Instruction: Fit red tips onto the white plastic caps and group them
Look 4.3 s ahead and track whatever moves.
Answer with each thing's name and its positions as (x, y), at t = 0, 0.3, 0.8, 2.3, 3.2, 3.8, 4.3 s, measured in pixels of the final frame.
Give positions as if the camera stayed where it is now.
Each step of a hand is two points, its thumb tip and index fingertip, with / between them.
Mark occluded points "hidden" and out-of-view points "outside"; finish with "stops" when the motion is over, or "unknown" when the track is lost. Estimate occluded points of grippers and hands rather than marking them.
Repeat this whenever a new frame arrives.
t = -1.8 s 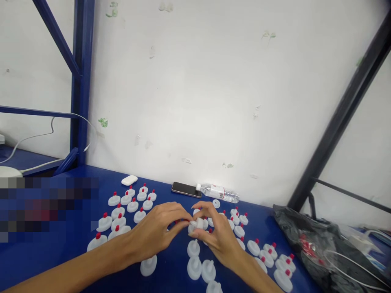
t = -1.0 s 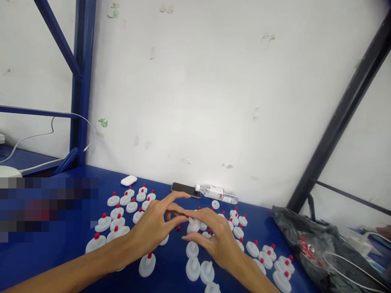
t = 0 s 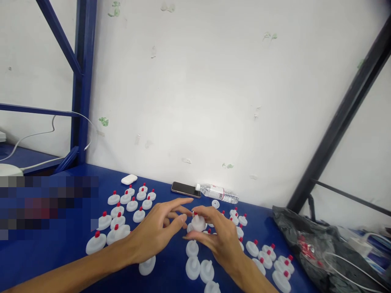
white plastic cap: (198, 222) (196, 235) (194, 240) hidden hidden hidden hidden
white plastic cap: (192, 249) (192, 249) (192, 249) (192, 249) (188, 245) (188, 227) (193, 227)
left hand: (190, 214)/(193, 200) (196, 216)/(199, 233) (197, 219)/(198, 248) unknown
right hand: (187, 241)/(194, 212) (183, 254)/(192, 221) (181, 264)/(191, 223) (199, 218)/(198, 227) (188, 243)/(186, 239) (194, 230)/(189, 230) (187, 233)/(189, 211)

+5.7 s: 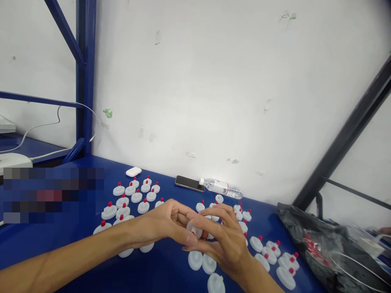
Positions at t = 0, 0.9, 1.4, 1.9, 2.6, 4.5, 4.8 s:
white plastic cap: (194, 229) (196, 228) (195, 219) stops
white plastic cap: (195, 260) (195, 260) (195, 260) (192, 225) (193, 228) (213, 240) (212, 248)
left hand: (199, 248)/(204, 238) (180, 218)/(189, 220) (172, 218)/(182, 220) (188, 211)/(198, 213) (196, 218)/(200, 218) unknown
right hand: (190, 236)/(193, 222) (197, 227)/(192, 228) (197, 242)/(199, 237) (197, 225)/(198, 228) (192, 227)/(195, 217) (213, 237)/(214, 237) (216, 239)/(217, 243)

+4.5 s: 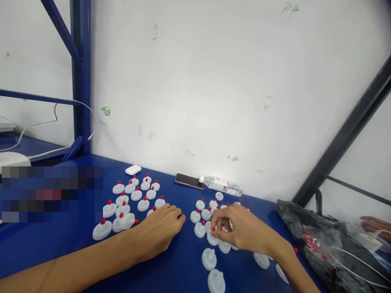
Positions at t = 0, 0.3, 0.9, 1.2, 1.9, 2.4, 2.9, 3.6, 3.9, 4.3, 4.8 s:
white plastic cap: (209, 259) (209, 259) (203, 248) (195, 231) (197, 231) (199, 225) (200, 223) (196, 225) (193, 226) (191, 225) (197, 232)
right hand: (213, 233)/(214, 234) (215, 236)/(216, 240) (205, 244)/(207, 244) (199, 229)/(204, 230) (194, 234)/(200, 223) (196, 231)/(197, 216) (193, 229)/(196, 210) (192, 239)/(192, 211) (190, 239)/(188, 219) (193, 235)/(188, 231) (199, 230)/(198, 229)

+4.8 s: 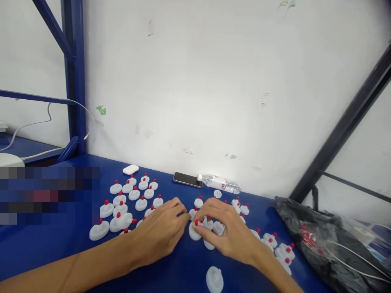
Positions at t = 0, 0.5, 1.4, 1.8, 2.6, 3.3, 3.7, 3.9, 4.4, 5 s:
white plastic cap: (195, 230) (187, 235) stops
white plastic cap: (214, 279) (214, 279) (200, 238) (201, 233) (198, 227) (191, 221) (190, 221) (190, 222) (198, 210) (200, 204)
left hand: (186, 222)/(191, 227) (181, 225)/(177, 232) (192, 227)/(198, 231) (185, 229)/(197, 242) (189, 222)/(196, 227) (201, 229)/(204, 235) (203, 232)/(203, 233) (203, 236)/(201, 234) (189, 201)/(193, 217) (185, 234)/(191, 237)
right hand: (197, 228)/(196, 227) (219, 283)/(211, 260) (191, 247)/(202, 234) (190, 251)/(204, 231) (192, 238)/(194, 217) (193, 232)/(193, 226) (192, 231)/(190, 225) (191, 233)/(190, 230) (197, 217)/(198, 210) (204, 203)/(201, 202)

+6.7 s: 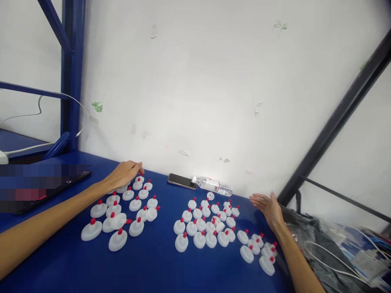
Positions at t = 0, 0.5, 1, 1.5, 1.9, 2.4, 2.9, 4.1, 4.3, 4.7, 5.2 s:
white plastic cap: (152, 214) (152, 214) (152, 215) (158, 217) stops
white cap with red tip: (91, 230) (91, 230) (91, 230) (91, 230) (91, 230) (88, 234) (91, 241) stops
white cap with red tip: (136, 227) (136, 227) (136, 227) (136, 227) (136, 227) (138, 230) (140, 236) stops
white cap with red tip: (117, 240) (117, 240) (117, 240) (117, 240) (117, 240) (117, 240) (123, 250) stops
white cap with red tip: (98, 209) (98, 209) (98, 209) (98, 209) (98, 209) (103, 218) (109, 226) stops
white cap with red tip: (109, 225) (109, 225) (109, 225) (109, 225) (109, 225) (107, 231) (109, 241) stops
white cap with red tip: (119, 221) (119, 221) (119, 221) (119, 221) (119, 221) (124, 221) (132, 229) stops
white cap with red tip: (223, 238) (223, 238) (223, 238) (223, 238) (223, 238) (219, 243) (219, 246) (219, 246) (219, 246) (219, 246) (221, 256)
white cap with red tip: (267, 265) (267, 272) (267, 272) (267, 272) (266, 271) (259, 273) (254, 278) stops
white cap with red tip: (247, 253) (247, 253) (247, 253) (247, 253) (247, 253) (241, 264) stops
left hand: (148, 166)/(142, 173) (153, 168)/(150, 173) (164, 212)/(160, 215) (148, 157)/(150, 170) (144, 165)/(144, 172) (152, 169)/(156, 174) (158, 177)/(167, 178) (161, 176)/(163, 178) (161, 176)/(163, 179) (160, 175)/(163, 178) (160, 175)/(166, 176)
right hand: (255, 192)/(251, 193) (235, 192)/(232, 193) (240, 192)/(236, 193) (236, 193)/(233, 193) (235, 192)/(231, 191) (219, 191)/(216, 190) (213, 195)/(211, 193) (216, 196)/(216, 195) (216, 195)/(215, 195) (223, 191)/(221, 191) (214, 191)/(212, 190)

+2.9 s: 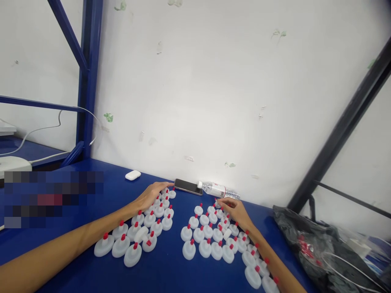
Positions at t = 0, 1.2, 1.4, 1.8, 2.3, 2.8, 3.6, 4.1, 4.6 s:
white plastic cap: (205, 248) (205, 248) (205, 248) (205, 248) (205, 250) (198, 250) stops
white cap with red tip: (149, 242) (150, 243) (150, 243) (150, 243) (150, 243) (152, 247) (154, 250) stops
white cap with red tip: (133, 255) (133, 256) (133, 256) (133, 256) (133, 256) (134, 261) stops
white cap with red tip: (120, 230) (120, 231) (120, 231) (120, 231) (120, 230) (122, 234) (124, 237) stops
white cap with red tip: (120, 246) (121, 247) (121, 247) (121, 247) (121, 246) (121, 251) (122, 256) stops
white cap with red tip: (141, 234) (141, 235) (141, 235) (141, 235) (141, 235) (143, 239) (145, 243) stops
white cap with red tip: (216, 251) (216, 251) (216, 251) (216, 251) (216, 252) (210, 256) (207, 261) stops
white cap with red tip: (228, 254) (228, 254) (228, 254) (228, 254) (230, 265) (227, 269) hidden hidden hidden
left hand: (165, 182)/(174, 184) (168, 181)/(170, 184) (168, 181)/(170, 184) (167, 181)/(170, 183) (167, 180)/(173, 181) (169, 181)/(175, 183) (166, 175)/(169, 181) (157, 173)/(157, 175) (157, 174)/(158, 176)
right hand: (220, 200)/(218, 199) (223, 201)/(223, 201) (222, 201)/(222, 201) (231, 197)/(228, 196) (221, 196)/(218, 195) (216, 193)/(213, 192) (229, 192)/(226, 191) (233, 193)/(232, 193) (235, 193)/(233, 193)

